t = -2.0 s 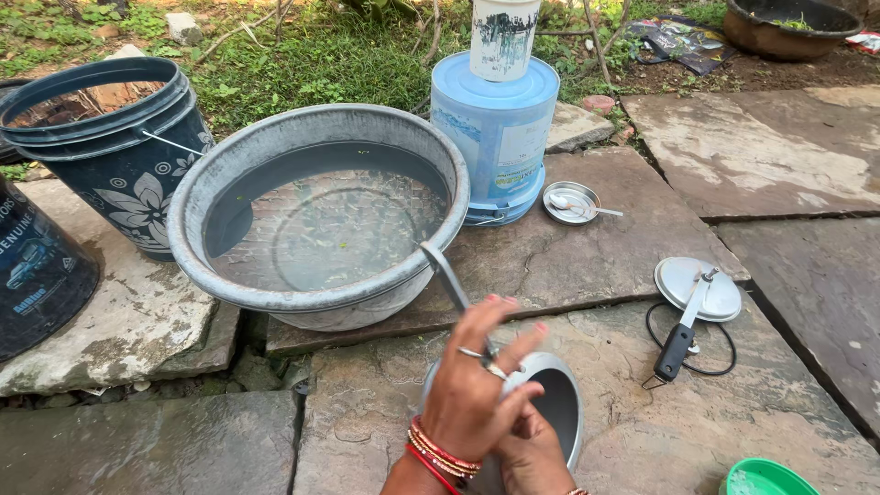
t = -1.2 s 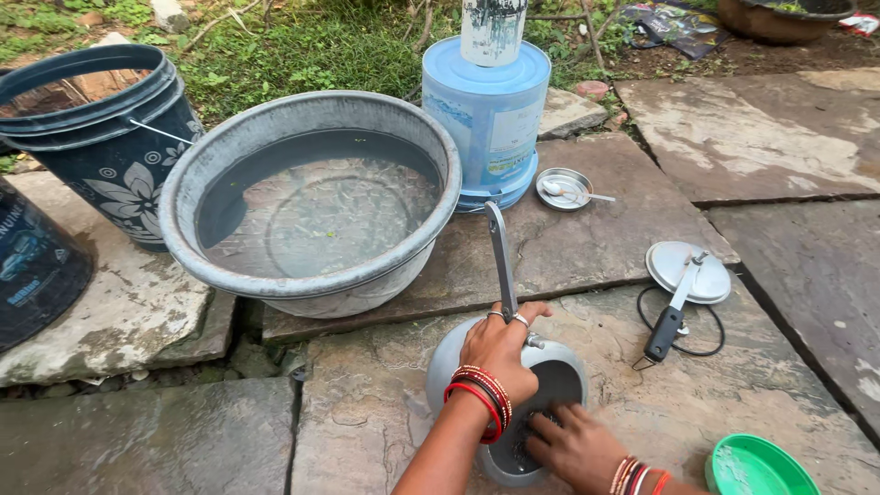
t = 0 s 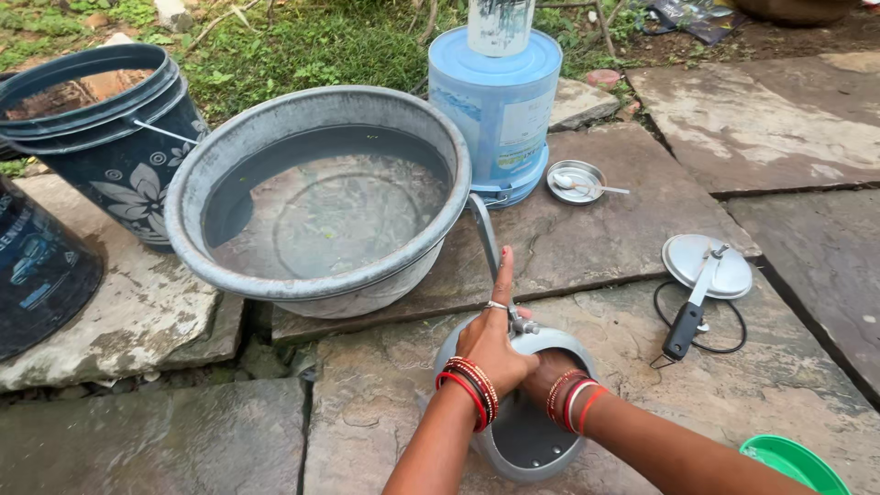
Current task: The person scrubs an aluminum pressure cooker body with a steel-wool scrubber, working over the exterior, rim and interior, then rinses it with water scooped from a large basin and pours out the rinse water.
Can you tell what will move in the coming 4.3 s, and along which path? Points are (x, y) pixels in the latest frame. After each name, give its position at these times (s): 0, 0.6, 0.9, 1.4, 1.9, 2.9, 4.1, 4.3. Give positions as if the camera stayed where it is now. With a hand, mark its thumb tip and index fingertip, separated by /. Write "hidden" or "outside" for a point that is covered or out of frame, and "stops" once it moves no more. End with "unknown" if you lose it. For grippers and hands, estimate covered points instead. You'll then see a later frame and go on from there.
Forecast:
steel-wool scrubber: hidden hidden hidden hidden hidden hidden (644, 362) (626, 344)
left hand: (532, 360)/(505, 247) (531, 346)/(489, 231) (518, 336)/(465, 242) (525, 349)/(467, 249) (522, 347)/(472, 248) (528, 344)/(442, 253) (496, 341)/(453, 323) (494, 327)/(454, 322)
right hand: (524, 381)/(512, 374) (490, 380)/(486, 370) (494, 357)/(483, 345) (475, 407)/(468, 403) (505, 393)/(504, 391) outside (638, 390)/(636, 346) (629, 359)/(616, 333)

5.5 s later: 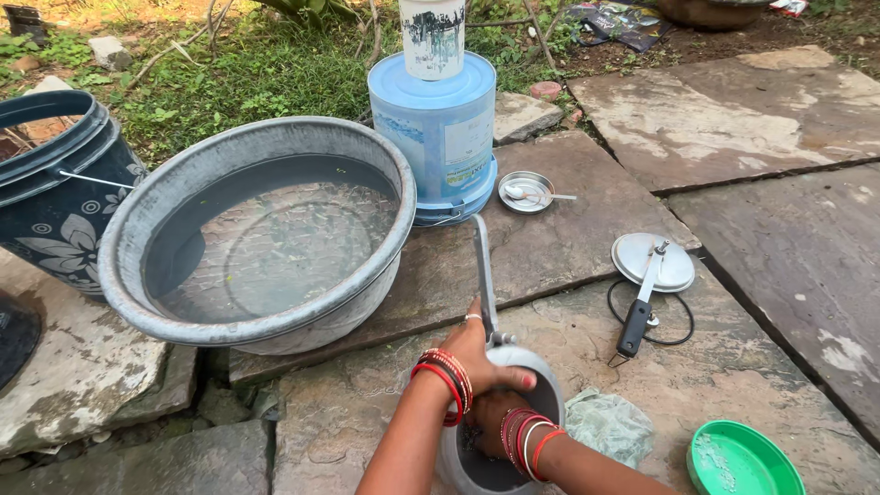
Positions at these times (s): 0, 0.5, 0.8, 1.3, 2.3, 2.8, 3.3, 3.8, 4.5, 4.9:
aluminum pressure cooker body: (499, 418) (480, 416) (476, 418) (474, 413) (480, 407) (461, 419) (456, 386) (452, 403) (456, 407) (470, 391)
steel-wool scrubber: (472, 437) hidden hidden hidden hidden (472, 469) (478, 447) (483, 424) (469, 452) (471, 443)
left hand: (512, 376)/(472, 299) (464, 376)/(484, 333) (469, 368)/(487, 330) (469, 372)/(487, 334) (444, 378)/(471, 337) (443, 389)/(473, 347) (418, 365)/(368, 310) (445, 360)/(450, 321) (458, 360)/(475, 326) (486, 317)/(453, 258)
right hand: (478, 442)/(474, 426) (441, 458)/(441, 448) (472, 391)/(471, 383) (468, 438)/(465, 435) (490, 465)/(491, 454) (499, 482)/(492, 471) (442, 445)/(433, 400) (481, 457)/(492, 441) (520, 468)/(483, 458) (452, 458)/(454, 422)

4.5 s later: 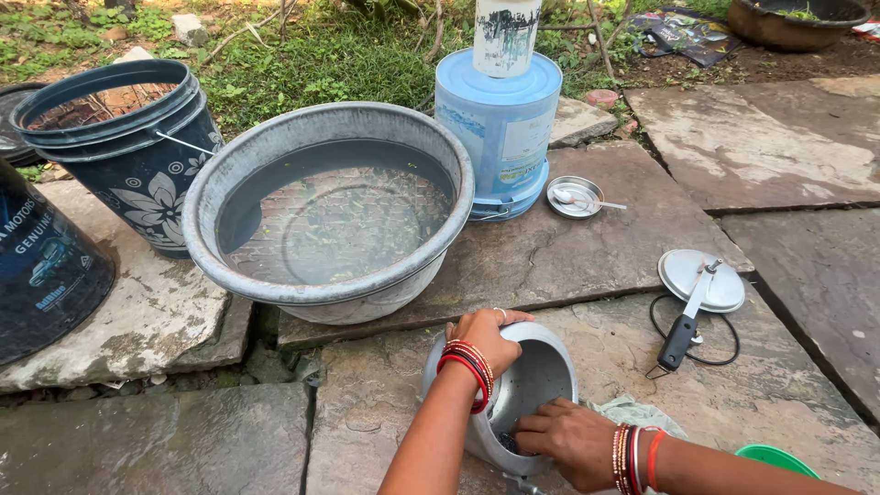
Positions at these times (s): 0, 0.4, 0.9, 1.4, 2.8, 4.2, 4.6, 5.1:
aluminum pressure cooker body: (505, 395) (514, 383) (518, 391) (517, 406) (542, 402) (533, 398) (534, 397) (515, 406)
steel-wool scrubber: (510, 441) (512, 433) (514, 423) (526, 431) hidden hidden hidden hidden
left hand: (511, 350)/(529, 319) (550, 310)/(523, 249) (520, 330)/(451, 256) (509, 327)/(497, 251) (593, 340)/(619, 264) (563, 317)/(566, 239) (510, 412)/(506, 339) (522, 365)/(549, 337)
right hand: (560, 464)/(523, 449) (491, 445)/(495, 411) (480, 429)/(492, 390) (560, 460)/(553, 447) (536, 440)/(534, 431) (506, 417)/(510, 410) (503, 410)/(504, 402) (501, 430)/(492, 426)

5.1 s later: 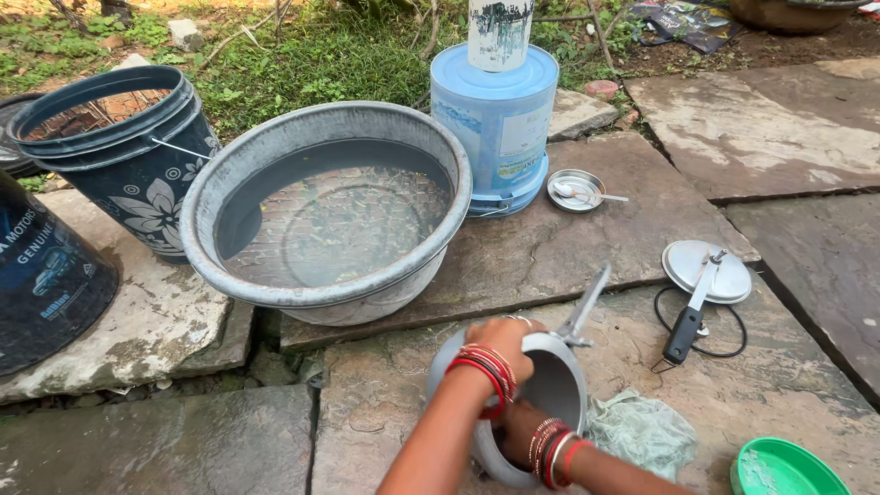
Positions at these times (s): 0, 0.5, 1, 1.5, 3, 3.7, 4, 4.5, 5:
aluminum pressure cooker body: (509, 403) (497, 403) (505, 400) (498, 407) (490, 412) (493, 400) (497, 401) (494, 411) (498, 405)
steel-wool scrubber: hidden hidden hidden hidden (586, 381) (523, 361) (532, 361) (530, 359) (536, 370)
left hand: (515, 362)/(542, 333) (500, 361)/(530, 330) (503, 353)/(530, 328) (509, 358)/(521, 331) (472, 412)/(465, 352) (481, 411)/(485, 352) (498, 420)/(498, 364) (501, 427)/(499, 377) (501, 434)/(496, 377)
right hand: (498, 426)/(489, 422) (467, 416)/(457, 401) (479, 380)/(474, 364) (476, 376)/(467, 359) (602, 358)/(571, 356) (513, 370)/(505, 351) (524, 377)/(520, 360) (518, 369)/(511, 350) (524, 377)/(522, 362)

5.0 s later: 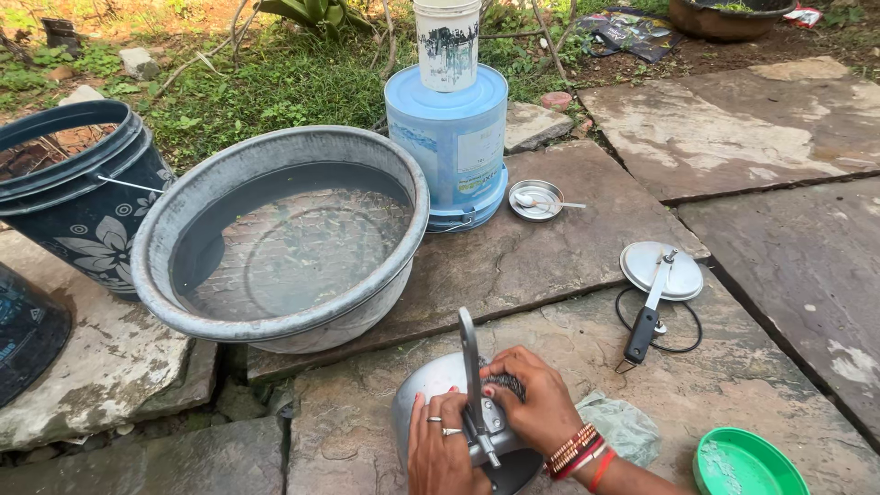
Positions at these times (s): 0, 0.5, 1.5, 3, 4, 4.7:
aluminum pressure cooker body: (467, 424) (470, 423) (419, 412) (453, 435) (458, 420) (454, 425)
steel-wool scrubber: (502, 385) (503, 367) (411, 355) (511, 374) (486, 354) (446, 368)
left hand: (473, 453)/(463, 396) (458, 447)/(470, 393) (360, 400)/(356, 371) (375, 412)/(400, 425) (415, 422)/(389, 413) (404, 387)/(395, 369)
right hand: (491, 394)/(488, 378) (494, 377)/(495, 360) (418, 364)/(410, 340) (498, 352)/(495, 350) (473, 359)/(467, 346) (451, 387)/(444, 368)

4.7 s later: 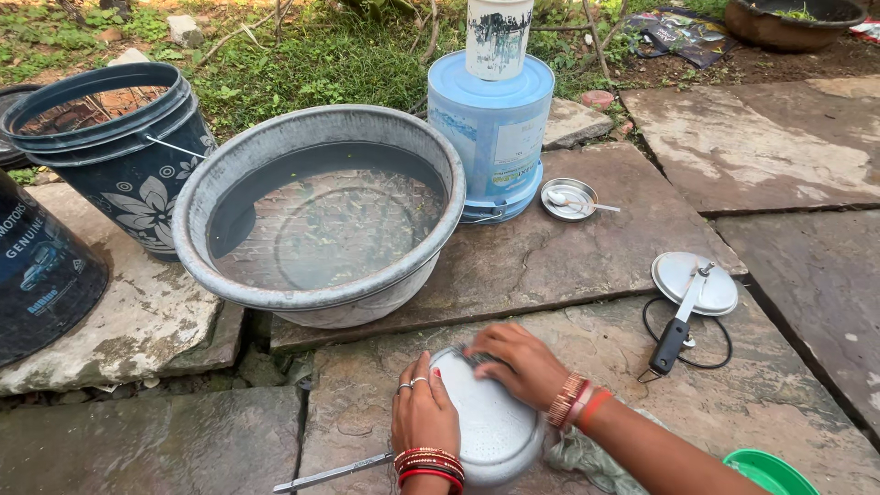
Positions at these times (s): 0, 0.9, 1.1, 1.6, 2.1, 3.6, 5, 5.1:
aluminum pressure cooker body: (484, 415) (491, 419) (490, 415) (479, 419) (474, 412) (481, 410) (498, 410) (502, 416)
steel-wool scrubber: (480, 357) (451, 355) (486, 358) (444, 355) (460, 339) (458, 341) (539, 395) (553, 434)
left hand: (436, 372)/(427, 354) (434, 374)/(426, 355) (433, 374)/(426, 354) (453, 387)/(413, 362) (482, 416)/(404, 392) (486, 422)/(409, 397) (472, 359)/(455, 346) (471, 350)/(459, 355)
right hand: (484, 377)/(478, 357) (456, 362)/(452, 346) (490, 370)/(484, 357) (445, 358)/(443, 343) (451, 365)/(454, 346) (455, 369)/(460, 351) (522, 405)/(526, 391) (536, 431)/(542, 413)

